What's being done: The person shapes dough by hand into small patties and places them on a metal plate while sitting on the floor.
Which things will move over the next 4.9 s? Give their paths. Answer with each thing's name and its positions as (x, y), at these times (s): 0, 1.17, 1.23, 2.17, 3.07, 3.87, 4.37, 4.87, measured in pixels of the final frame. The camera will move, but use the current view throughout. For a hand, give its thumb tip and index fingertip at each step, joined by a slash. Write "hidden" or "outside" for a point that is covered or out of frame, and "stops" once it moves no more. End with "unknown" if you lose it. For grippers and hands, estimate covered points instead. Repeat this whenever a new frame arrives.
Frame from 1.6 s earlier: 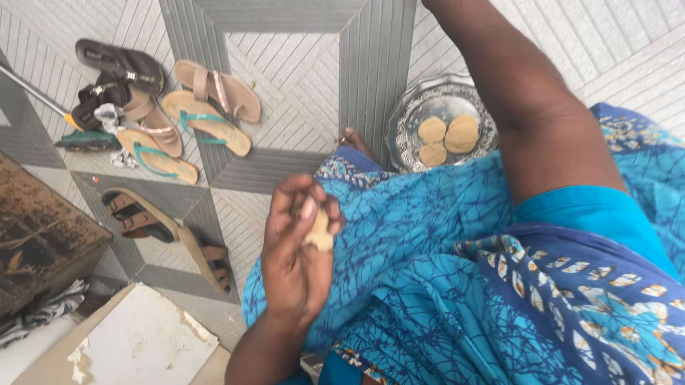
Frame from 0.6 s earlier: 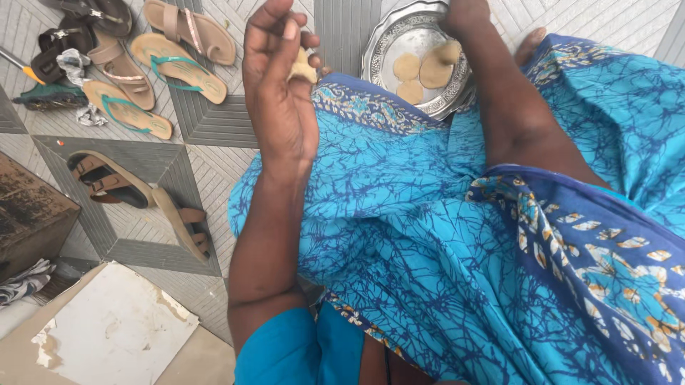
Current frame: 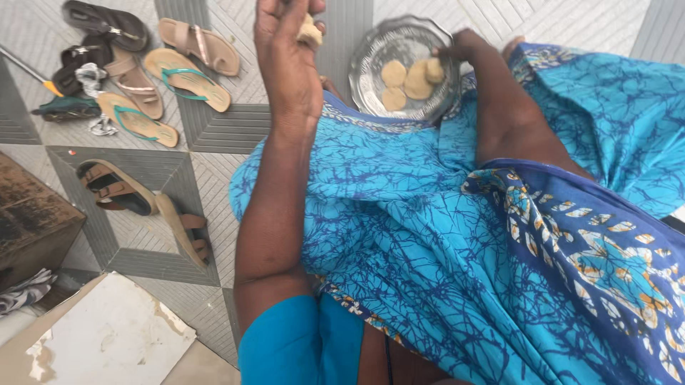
round ornate metal plate: (405, 71) (535, 182) (532, 183) (558, 191) (621, 292) stops
small piece of dough: (309, 31) hidden hidden hidden hidden hidden (633, 170) (673, 270)
right hand: (421, 59)/(447, 56) (614, 148)/(623, 149) (595, 148)/(607, 156) (672, 132)/outside (589, 250)/(614, 197) outside outside outside

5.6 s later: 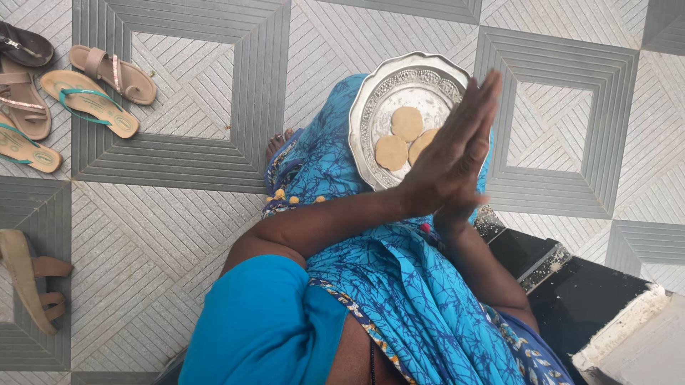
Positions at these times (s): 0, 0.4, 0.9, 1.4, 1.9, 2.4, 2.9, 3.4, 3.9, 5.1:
round ornate metal plate: (415, 124) (415, 124) (415, 124) (415, 124) (415, 124) (415, 124) (415, 124) (415, 124) (415, 124) (444, 151)
left hand: (478, 146)/(482, 85) (488, 164)/(499, 107) (482, 150)/(502, 95) (471, 140)/(493, 92) (422, 89)/(449, 63) (486, 138)/(492, 119) (444, 93)/(436, 124) (508, 184)/(514, 128) (442, 79)/(418, 29) (394, 104)/(394, 79)
right hand: (497, 192)/(491, 111) (506, 235)/(549, 116) (478, 231)/(529, 117) (471, 197)/(500, 121) (537, 144)/(495, 164) (525, 116)/(479, 114) (492, 149)/(451, 119) (503, 158)/(472, 118) (503, 137)/(474, 158) (477, 135)/(456, 174)

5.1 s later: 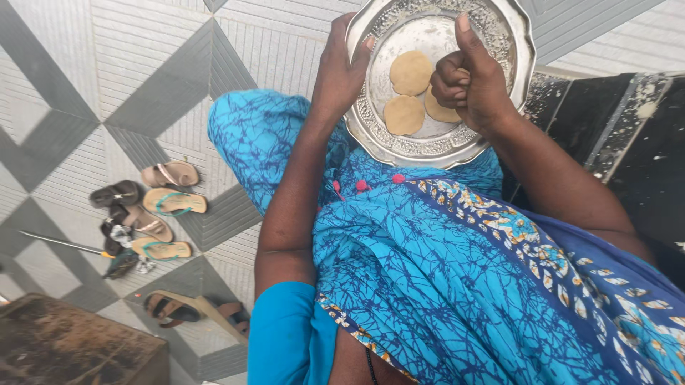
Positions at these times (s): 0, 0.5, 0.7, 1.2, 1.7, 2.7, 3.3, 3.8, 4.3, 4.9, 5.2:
round ornate metal plate: (435, 71) (472, 66) stops
small piece of dough: hidden (415, 64) (404, 66) (404, 57) (421, 66) (427, 75) (416, 71) (420, 69) (424, 62) (421, 73) (421, 70)
left hand: (368, 40)/(352, 13) (426, 90)/(412, 46) (414, 80)/(403, 43) (386, 61)/(389, 39) (395, 57)/(396, 41) (424, 91)/(420, 63) (412, 81)/(414, 49) (413, 79)/(408, 56) (420, 83)/(400, 35) (422, 91)/(416, 59) (413, 78)/(413, 61)
right hand: (471, 22)/(472, 81) (429, 59)/(407, 43) (425, 61)/(404, 40) (410, 78)/(408, 49) (416, 79)/(417, 41) (429, 84)/(429, 71) (418, 90)/(423, 71) (425, 84)/(432, 62) (429, 74)/(430, 56) (425, 81)/(425, 58) (428, 77)/(427, 64)

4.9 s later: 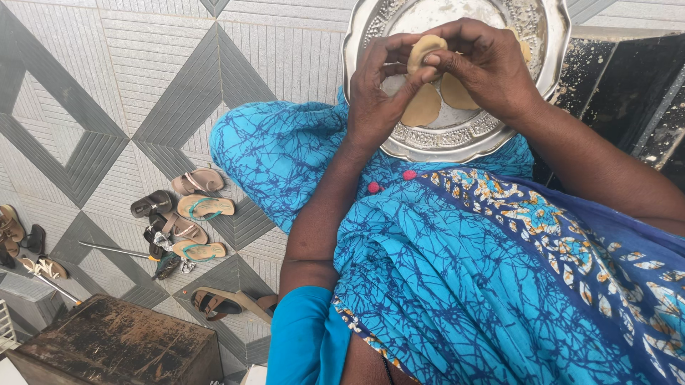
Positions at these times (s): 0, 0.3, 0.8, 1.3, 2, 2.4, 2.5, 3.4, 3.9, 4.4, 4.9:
left hand: (430, 74)/(417, 40) (417, 61)/(416, 42) (425, 66)/(400, 17) (440, 86)/(414, 40) (412, 60)/(406, 46) (416, 62)/(392, 21) (416, 63)/(393, 23) (433, 76)/(412, 27) (418, 69)/(403, 37) (414, 66)/(410, 47) (407, 60)/(405, 42)
right hand: (432, 61)/(430, 34) (436, 55)/(435, 39) (444, 43)/(431, 23) (433, 60)/(431, 48) (436, 52)/(435, 44) (428, 66)/(426, 36) (425, 65)/(432, 43) (427, 65)/(441, 51) (432, 62)/(436, 26) (432, 55)/(432, 41) (422, 66)/(425, 29)

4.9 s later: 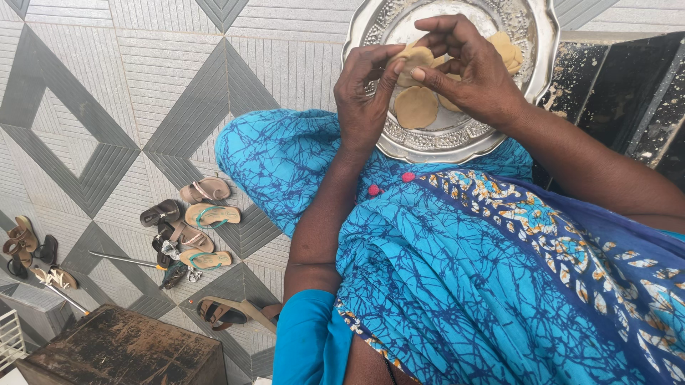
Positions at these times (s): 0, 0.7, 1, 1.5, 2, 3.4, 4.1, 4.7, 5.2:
small piece of dough: (413, 64) (415, 48) (415, 54) (416, 57) (423, 55) (419, 64) (425, 54) (419, 61) (421, 62)
left hand: (402, 67)/(400, 50) (405, 70)/(390, 32) (409, 71)/(400, 41) (407, 70)/(394, 45) (424, 80)/(407, 46) (407, 67)/(404, 54) (417, 71)/(399, 51) (410, 67)/(400, 47) (409, 71)/(402, 56)
right hand: (416, 73)/(418, 37) (435, 64)/(434, 10) (422, 71)/(421, 27) (418, 77)/(418, 53) (424, 62)/(426, 52) (417, 81)/(422, 55) (422, 63)/(425, 41) stops

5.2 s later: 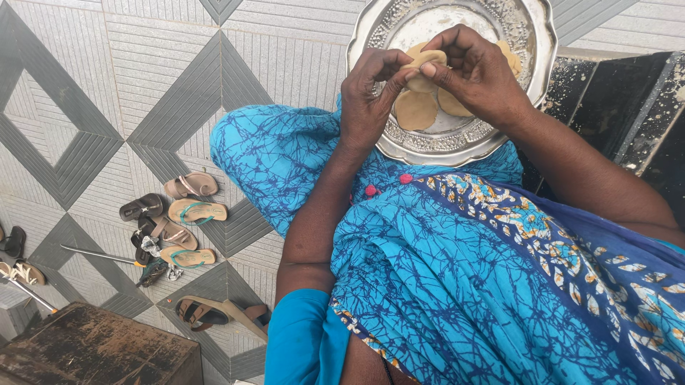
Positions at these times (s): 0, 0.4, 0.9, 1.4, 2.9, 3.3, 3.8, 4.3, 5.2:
small piece of dough: (426, 66) (432, 71) (423, 63) (421, 71) (420, 53) (423, 63) (425, 71) (423, 70) (420, 68)
left hand: (414, 74)/(408, 59) (429, 86)/(413, 56) (411, 71)/(407, 55) (409, 71)/(411, 51) (416, 75)/(391, 35) (414, 77)/(390, 33) (421, 85)/(401, 34) (418, 82)/(390, 29) (409, 70)/(398, 38)
right hand: (427, 70)/(428, 50) (435, 61)/(432, 56) (425, 75)/(433, 28) (432, 71)/(436, 41) (432, 63)/(428, 27) (427, 71)/(435, 59) (418, 82)/(434, 66) (419, 86)/(429, 46) (424, 74)/(429, 59)

